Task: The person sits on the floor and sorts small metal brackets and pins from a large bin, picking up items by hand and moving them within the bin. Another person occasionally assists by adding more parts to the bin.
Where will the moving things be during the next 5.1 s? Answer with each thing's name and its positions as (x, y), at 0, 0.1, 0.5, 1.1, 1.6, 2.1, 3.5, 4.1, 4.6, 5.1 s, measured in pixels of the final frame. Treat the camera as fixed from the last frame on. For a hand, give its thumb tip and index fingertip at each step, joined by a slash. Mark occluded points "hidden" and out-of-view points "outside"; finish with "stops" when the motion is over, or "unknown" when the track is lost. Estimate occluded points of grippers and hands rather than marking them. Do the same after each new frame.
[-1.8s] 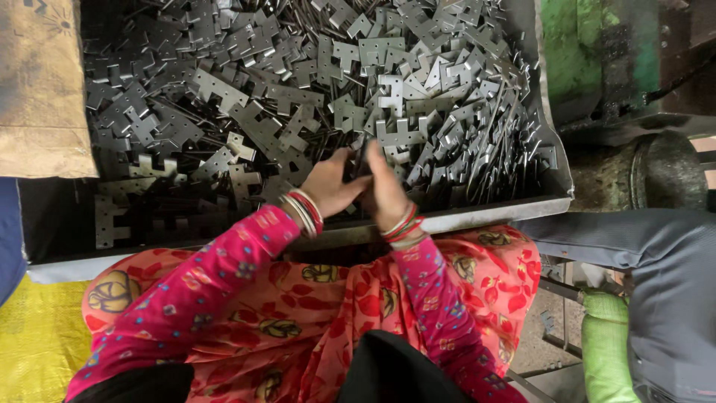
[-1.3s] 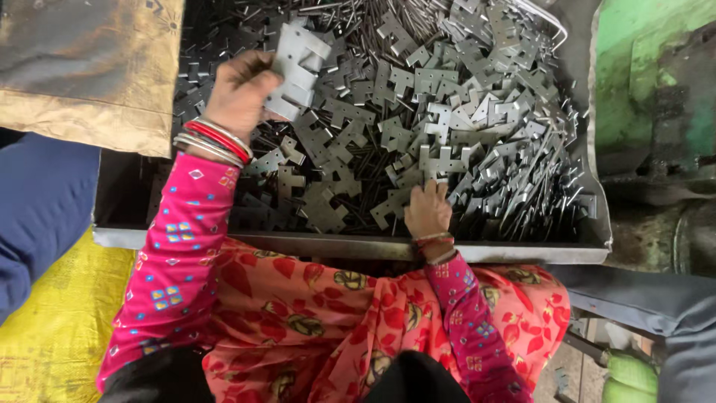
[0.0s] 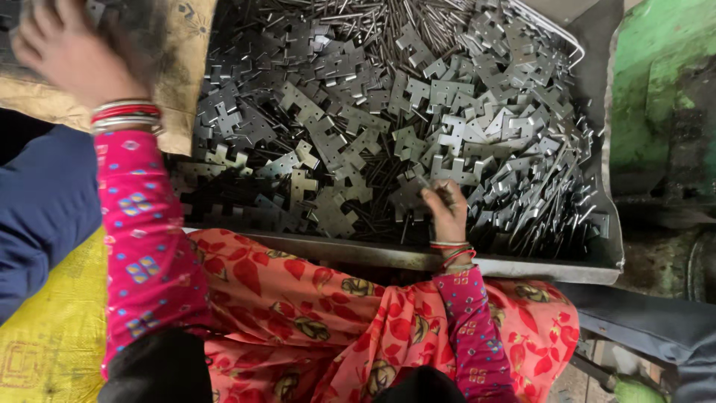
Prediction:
notched metal hinge plate: (412, 195) (415, 195) (472, 202) (372, 214) (440, 209) (424, 204) hidden hidden hidden hidden
notched metal hinge plate: hidden hidden hidden (344, 104) (378, 131) (387, 148) hidden hidden hidden hidden
notched metal hinge plate: hidden hidden hidden hidden hidden hidden (456, 177) (464, 203) (454, 191) (443, 181)
left hand: (123, 43)/(89, 12) (153, 42)/(123, 18) (334, 149)/(337, 135) (354, 124)/(348, 120) (340, 86)/(367, 118) (387, 156)/(389, 138) (105, 49)/(96, 23) (360, 168)/(363, 160) (366, 136)/(362, 122) (368, 108)/(371, 98)
right hand: (425, 191)/(431, 191) (429, 187)/(434, 188) (501, 187)/(474, 173) (372, 224)/(380, 217) (458, 189)/(453, 184) (440, 188)/(429, 179) (470, 179)/(468, 177) (473, 190)/(459, 186) (379, 228)/(371, 215) (423, 189)/(422, 183)

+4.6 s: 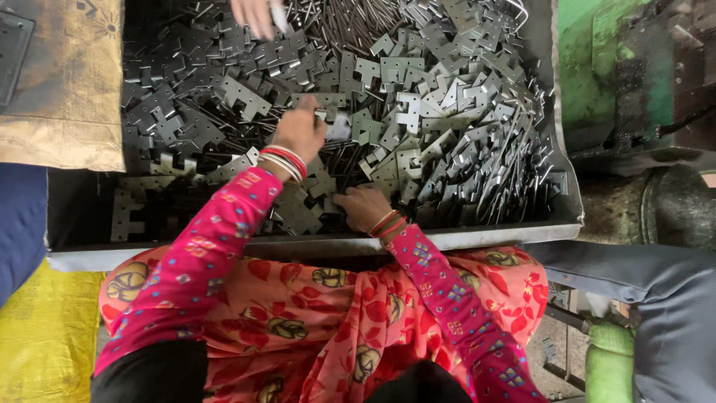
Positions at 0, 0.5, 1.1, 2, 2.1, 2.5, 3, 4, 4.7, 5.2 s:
notched metal hinge plate: (417, 169) (406, 159) (360, 200) (4, 29) (5, 35) (10, 61) stops
notched metal hinge plate: (324, 110) (316, 99) (324, 129) hidden hidden hidden hidden hidden hidden hidden
notched metal hinge plate: hidden hidden hidden (375, 158) (374, 159) (372, 160) (390, 168) (333, 184) (378, 177) (238, 12)
notched metal hinge plate: hidden hidden hidden hidden hidden hidden hidden (314, 109) (353, 144) (240, 7)
left hand: (322, 122)/(315, 108) (314, 92)/(315, 81) (338, 120)/(339, 119) (3, 35)/outside outside (221, 70)/(204, 70) (315, 164)/(318, 154) (317, 103)/(317, 94) (367, 161)/(355, 136) (221, 71)/(210, 50)
right hand: (350, 215)/(339, 203) (387, 170)/(385, 164) (353, 206)/(346, 200) (379, 191)/(369, 172) (381, 193)/(368, 172) (375, 193)/(366, 180) (385, 175)/(396, 163) (345, 187)/(339, 178) (395, 157)/(375, 155) (362, 177)/(378, 162)

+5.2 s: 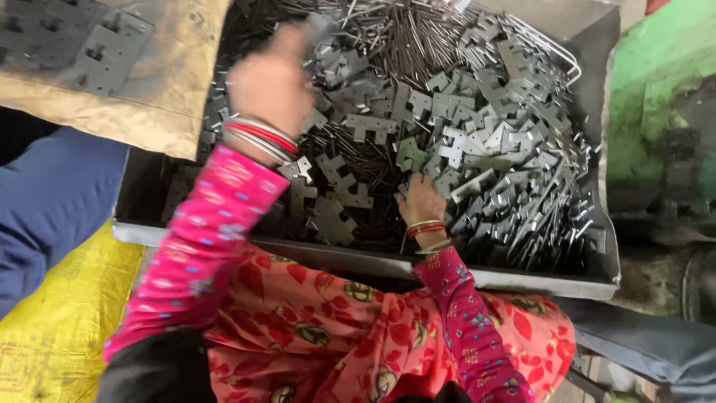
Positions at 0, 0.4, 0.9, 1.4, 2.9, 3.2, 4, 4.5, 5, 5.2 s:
notched metal hinge plate: hidden hidden (427, 178) (442, 200) (392, 154) (243, 7) hidden hidden hidden hidden
notched metal hinge plate: hidden hidden hidden hidden hidden hidden (426, 182) (406, 172) (453, 174) (457, 193)
notched metal hinge plate: hidden hidden hidden hidden hidden hidden hidden (353, 95) (394, 120) (385, 81)
left hand: (290, 80)/(284, 61) (108, 11)/outside (349, 161)/(348, 152) (354, 195)/(357, 181) (380, 169)/(379, 153) (255, 62)/(244, 45) (341, 131)/(339, 120) (362, 123)/(356, 118) (389, 97)/(389, 99) (384, 100)/(377, 61)
right hand: (396, 195)/(413, 182) (395, 194)/(408, 183) (440, 188)/(442, 183) (462, 178)/(449, 183) (402, 177)/(397, 172) (401, 195)/(415, 176) (413, 183)/(415, 172) (400, 171)/(411, 173) (440, 162)/(439, 162) (470, 172)/(460, 169)

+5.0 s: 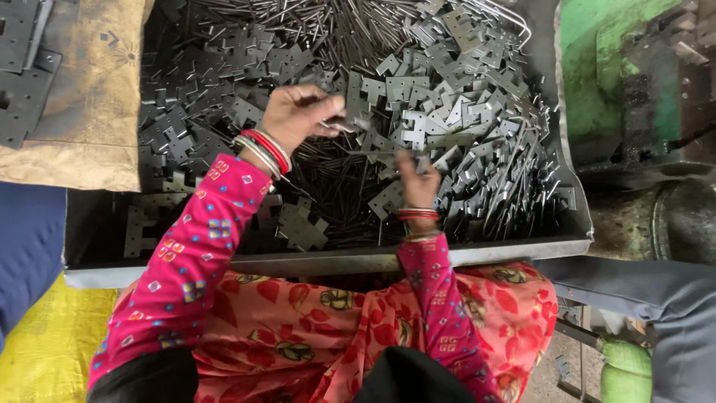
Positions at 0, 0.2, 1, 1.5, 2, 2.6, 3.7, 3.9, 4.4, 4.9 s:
notched metal hinge plate: (418, 163) (425, 182) (349, 118) hidden hidden hidden hidden hidden hidden hidden
notched metal hinge plate: (345, 119) (327, 81) (347, 113) hidden hidden hidden hidden hidden hidden hidden
notched metal hinge plate: hidden hidden (378, 152) (372, 149) (379, 143) (389, 156) (389, 175) (371, 156) outside hidden
notched metal hinge plate: hidden hidden hidden hidden hidden (258, 89) (349, 127) (366, 156) outside hidden
left hand: (334, 96)/(336, 98) (329, 100)/(315, 61) (336, 132)/(335, 114) outside (175, 48)/(173, 41) (276, 116)/(272, 100) (354, 142)/(349, 125) (362, 174)/(354, 153) (198, 59)/(179, 41) (47, 33)/(21, 6)
right hand: (403, 153)/(403, 153) (435, 159)/(424, 157) (372, 164)/(386, 145) (375, 172)/(380, 148) (388, 158)/(388, 143) (378, 156)/(381, 154) (402, 158)/(393, 153) (380, 149)/(363, 153) (391, 155)/(401, 155) (402, 146)/(398, 143)

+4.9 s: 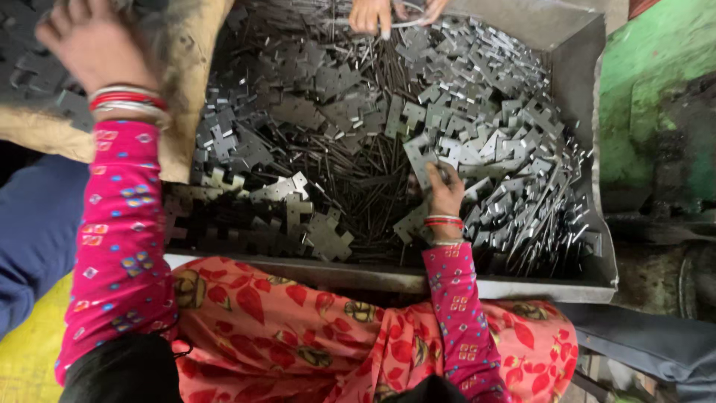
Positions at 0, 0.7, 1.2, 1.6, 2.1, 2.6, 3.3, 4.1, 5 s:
notched metal hinge plate: (423, 160) (427, 172) (380, 179) (442, 189) (411, 185) (336, 93) hidden hidden hidden
notched metal hinge plate: hidden hidden (363, 192) (341, 123) (372, 171) (334, 91) hidden hidden hidden
notched metal hinge plate: hidden hidden hidden hidden hidden (431, 213) (429, 213) (402, 191) (404, 200)
notched metal hinge plate: hidden hidden hidden hidden hidden hidden (334, 149) (337, 138) (392, 157)
left hand: (131, 30)/(115, 6) (339, 199)/(341, 196) (358, 204)/(356, 195) (339, 131)/(336, 114) (361, 179)/(364, 170) (310, 114)/(312, 93) (245, 79)/(233, 73) (340, 164)/(343, 149) (376, 174)/(377, 155)
right hand: (432, 166)/(428, 164) (415, 170)/(413, 165) (384, 181)/(388, 170) (456, 171)/(448, 169) (405, 186)/(399, 178) (397, 234)/(402, 222) (434, 206)/(442, 195) (393, 191)/(398, 187) (423, 180)/(405, 177)

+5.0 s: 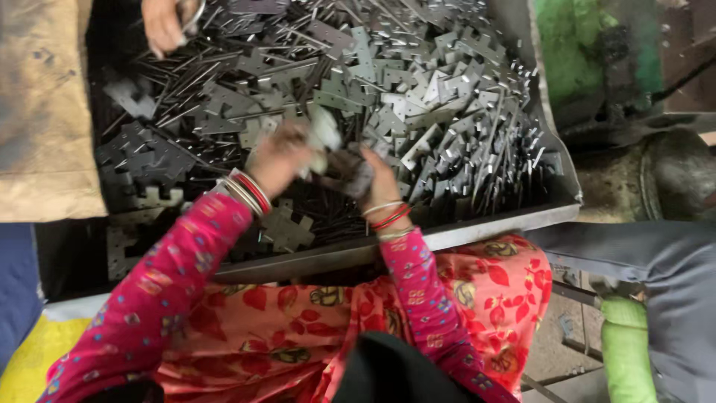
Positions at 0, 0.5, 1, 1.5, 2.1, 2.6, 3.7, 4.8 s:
notched metal hinge plate: (351, 175) (286, 115) hidden hidden hidden hidden hidden hidden
notched metal hinge plate: (320, 134) (284, 112) hidden hidden hidden hidden hidden hidden
notched metal hinge plate: hidden (383, 177) (385, 190) (379, 179) (387, 166) (324, 156) (301, 123) hidden
notched metal hinge plate: hidden hidden (255, 143) (255, 143) (269, 125) (281, 131) (296, 121) hidden
left hand: (313, 155)/(310, 133) (278, 129)/(275, 110) outside unknown
right hand: (365, 150)/(347, 149) (373, 189)/(393, 177) (401, 191)/(406, 174) (403, 181)/(405, 165) (377, 169)/(376, 165) (330, 164)/(330, 157) (360, 203)/(365, 180) (372, 207)/(376, 187)

